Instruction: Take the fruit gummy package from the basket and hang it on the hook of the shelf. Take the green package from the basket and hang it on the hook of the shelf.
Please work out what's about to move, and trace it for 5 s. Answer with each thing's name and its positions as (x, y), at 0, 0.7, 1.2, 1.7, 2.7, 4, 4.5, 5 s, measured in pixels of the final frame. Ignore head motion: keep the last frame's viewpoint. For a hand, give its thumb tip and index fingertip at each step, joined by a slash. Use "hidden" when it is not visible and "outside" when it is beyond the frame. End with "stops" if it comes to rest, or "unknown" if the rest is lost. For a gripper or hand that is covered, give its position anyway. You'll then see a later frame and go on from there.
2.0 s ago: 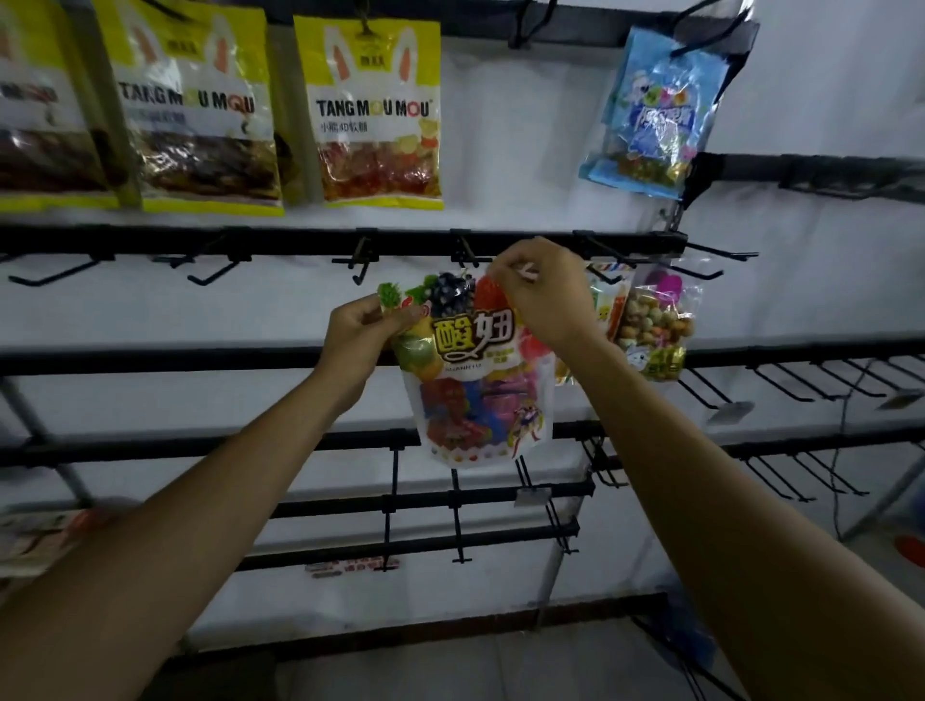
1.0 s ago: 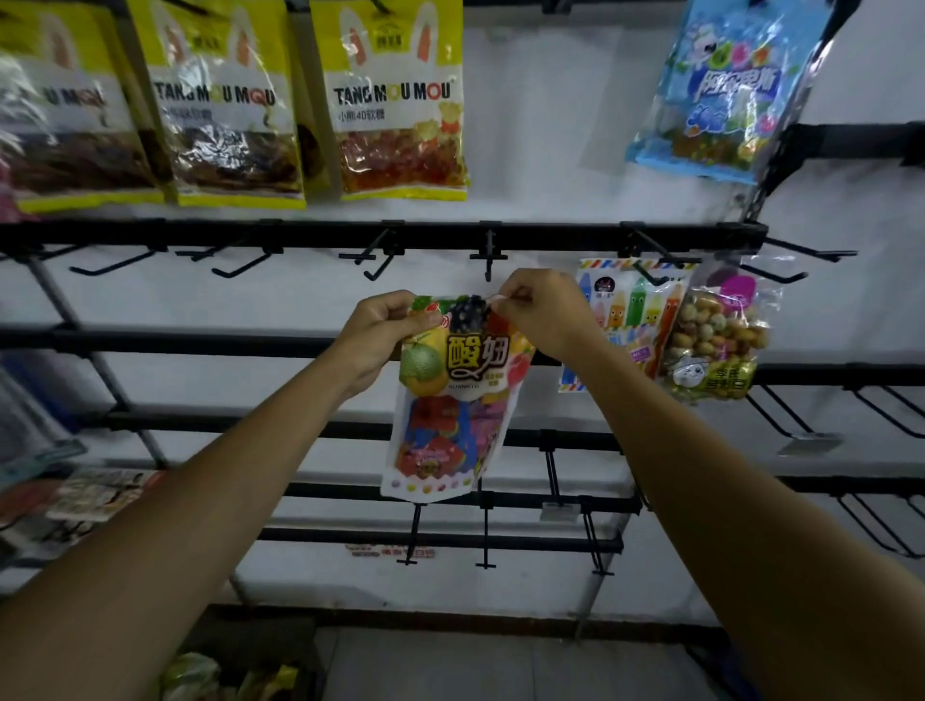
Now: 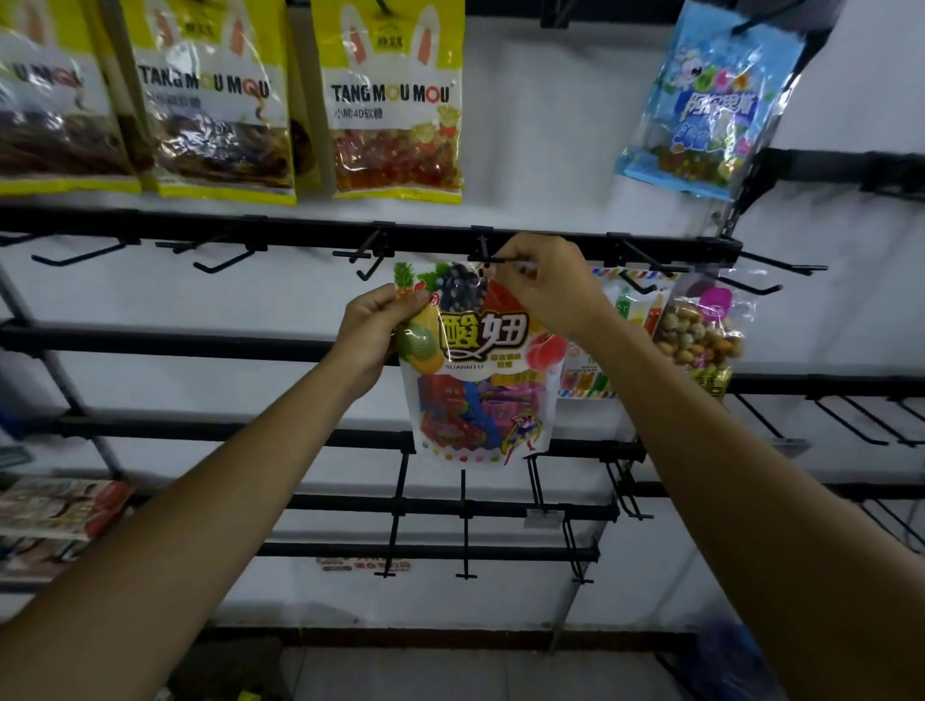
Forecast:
colorful fruit gummy pouch: (480, 364) (467, 366) (481, 357) (474, 349) (501, 342) stops
left hand: (429, 298)/(429, 300) (425, 292)/(425, 295) (425, 319)/(423, 315) (428, 339)/(421, 342) (170, 618)/(178, 564) outside outside outside
right hand: (491, 266)/(493, 271) (495, 265)/(497, 272) (509, 270)/(516, 261) (486, 332)/(504, 300) (189, 584)/(217, 534) outside outside outside

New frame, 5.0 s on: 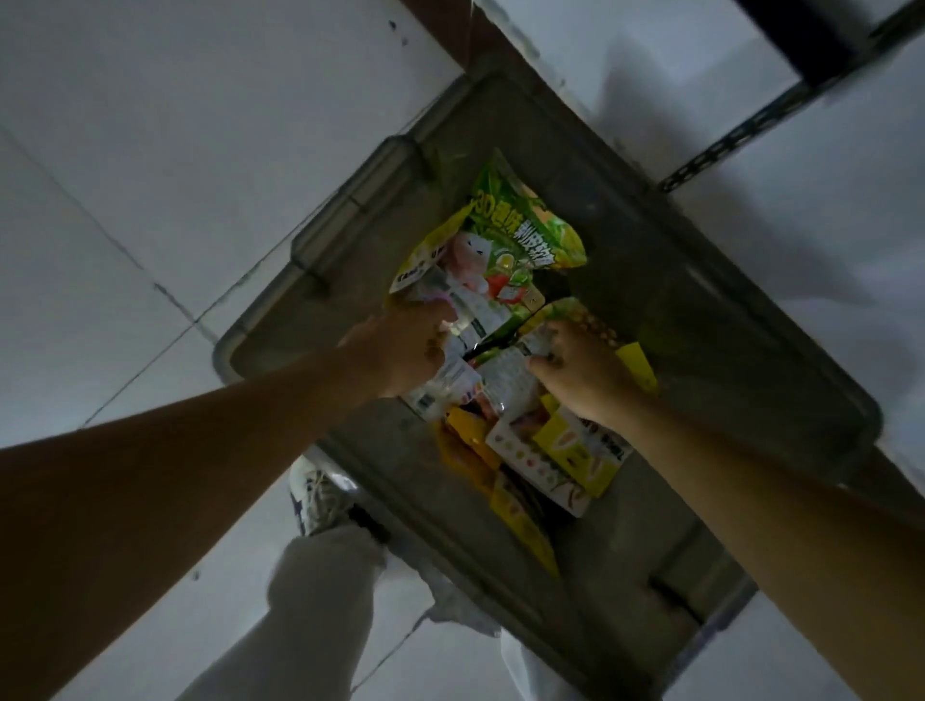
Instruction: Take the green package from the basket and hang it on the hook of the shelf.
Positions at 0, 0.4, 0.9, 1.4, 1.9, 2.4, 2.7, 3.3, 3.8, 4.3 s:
green peelable gummy pouch: (506, 246) (512, 237) (542, 271) (556, 379) (525, 412) (568, 516) outside hidden hidden hidden
left hand: (444, 356)/(454, 325) (459, 291)/(473, 264) (449, 323)/(458, 291) (503, 379)/(498, 345) (449, 415)/(447, 387) (449, 651)/(478, 567) unknown
right hand: (526, 355)/(540, 333) (540, 279)/(552, 272) (557, 302)/(557, 299) (612, 381)/(607, 381) (641, 412)/(635, 407) (712, 632)/(709, 553) unknown

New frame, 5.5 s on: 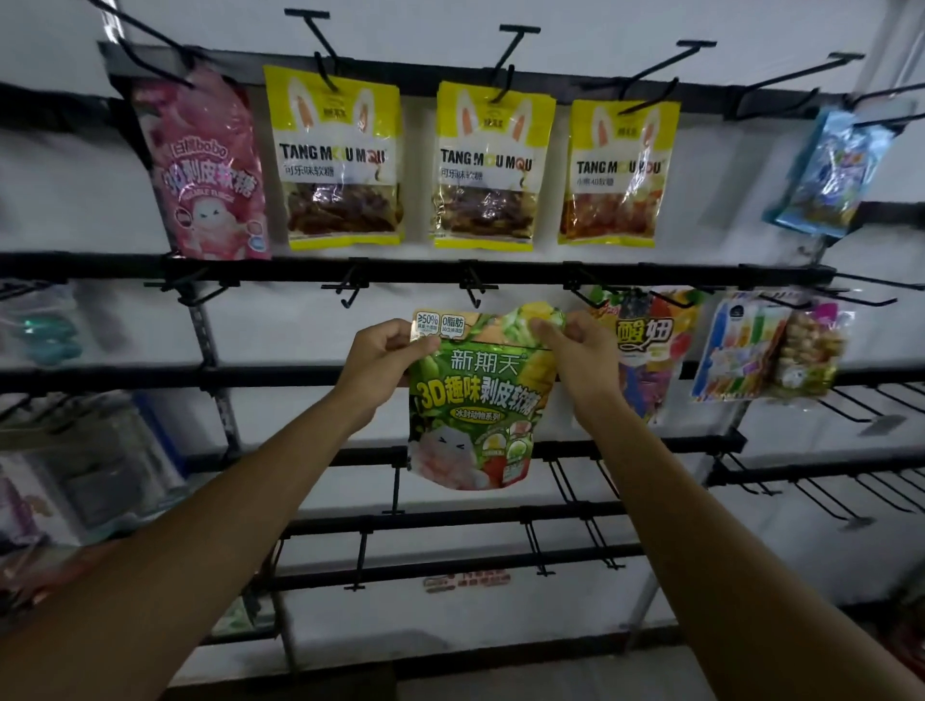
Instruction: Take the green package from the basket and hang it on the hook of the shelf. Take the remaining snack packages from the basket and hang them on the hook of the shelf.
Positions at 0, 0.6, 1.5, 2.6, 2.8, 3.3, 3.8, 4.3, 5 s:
green peelable gummy pouch: (480, 397) (491, 372) (486, 357) (485, 343) (481, 352) (450, 376) stops
left hand: (436, 340)/(431, 349) (429, 320)/(426, 339) (422, 306)/(418, 330) (425, 367)/(422, 364) (415, 408)/(409, 406) (293, 609)/(294, 575) outside outside outside
right hand: (536, 327)/(557, 347) (518, 305)/(545, 323) (518, 293)/(529, 309) (509, 348)/(509, 351) (498, 394)/(500, 405) (316, 583)/(333, 534) outside/(228, 684) outside outside

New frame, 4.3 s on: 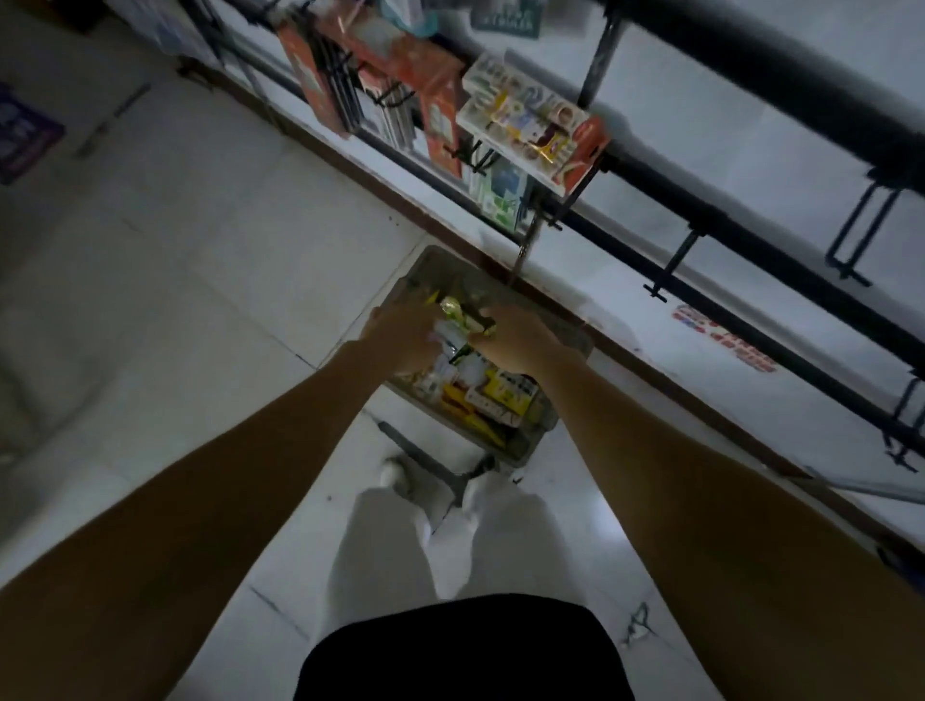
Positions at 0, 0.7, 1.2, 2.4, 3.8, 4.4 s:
yellow Tang Mou Mou candy bag: (509, 390) (509, 390) (509, 390) (459, 388) (738, 433) hidden
left hand: (445, 336)/(439, 311) (449, 368)/(457, 356) (488, 386)/(487, 383) (445, 389)/(454, 381) (541, 400)/(578, 360) unknown
right hand: (466, 336)/(483, 310) (477, 381)/(489, 372) (494, 410)/(504, 401) (479, 399)/(473, 409) (869, 526)/(890, 501) unknown

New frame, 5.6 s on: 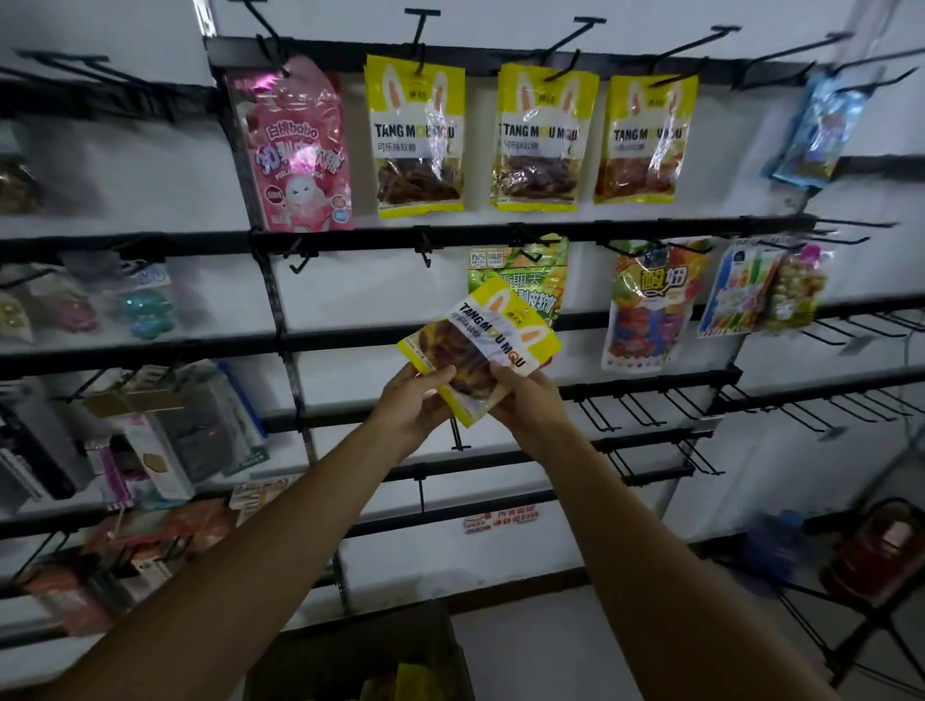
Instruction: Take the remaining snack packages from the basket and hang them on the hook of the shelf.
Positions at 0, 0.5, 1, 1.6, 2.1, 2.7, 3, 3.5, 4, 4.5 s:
yellow Tang Mou Mou candy bag: (480, 348) (564, 337) (601, 280) (545, 196) (451, 169) (424, 129) (421, 132) (420, 146) stops
left hand: (459, 372)/(455, 357) (520, 347)/(519, 333) (564, 297)/(550, 282) (509, 183)/(499, 178) (418, 133)/(409, 122) (375, 56)/(385, 73) (373, 66)/(382, 81) (379, 90)/(382, 103) (377, 130)/(372, 132) (391, 258)/(398, 261)
right hand: (491, 370)/(488, 357) (587, 352)/(581, 343) (637, 285)/(625, 288) (569, 194)/(578, 216) (481, 126)/(503, 153) (457, 49)/(470, 92) (451, 55)/(469, 81) (447, 80)/(469, 108) (456, 120)/(464, 141) (452, 269)/(453, 275)

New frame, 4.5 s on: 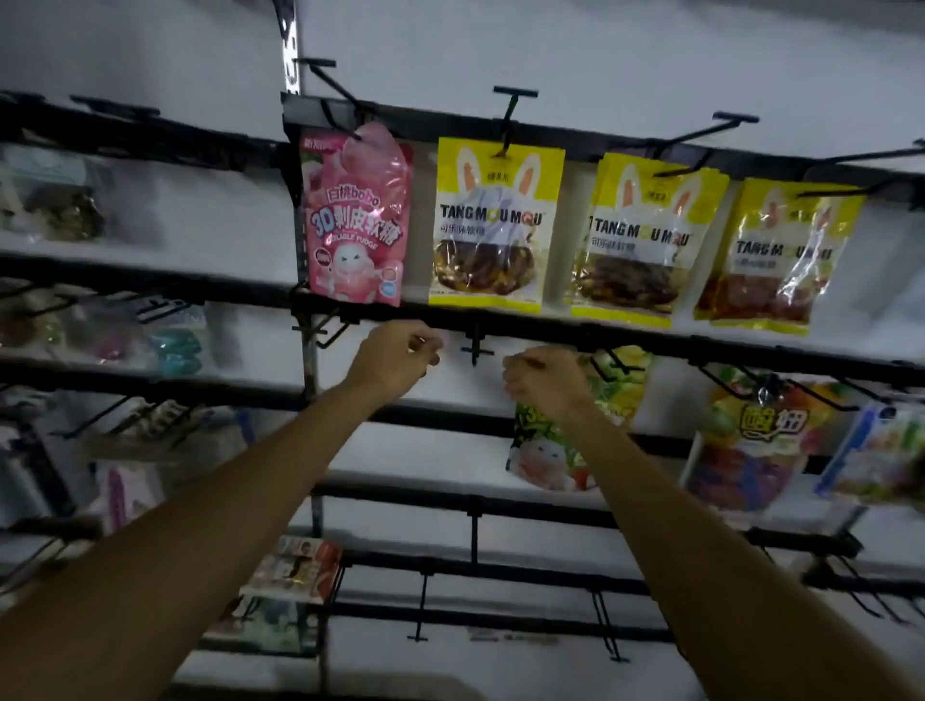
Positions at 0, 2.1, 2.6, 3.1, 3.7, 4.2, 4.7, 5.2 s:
yellow Tang Mou Mou candy bag: outside outside outside outside outside outside outside (433, 613)
right hand: (505, 366)/(503, 376) outside outside outside outside outside outside (475, 668)/(479, 665)

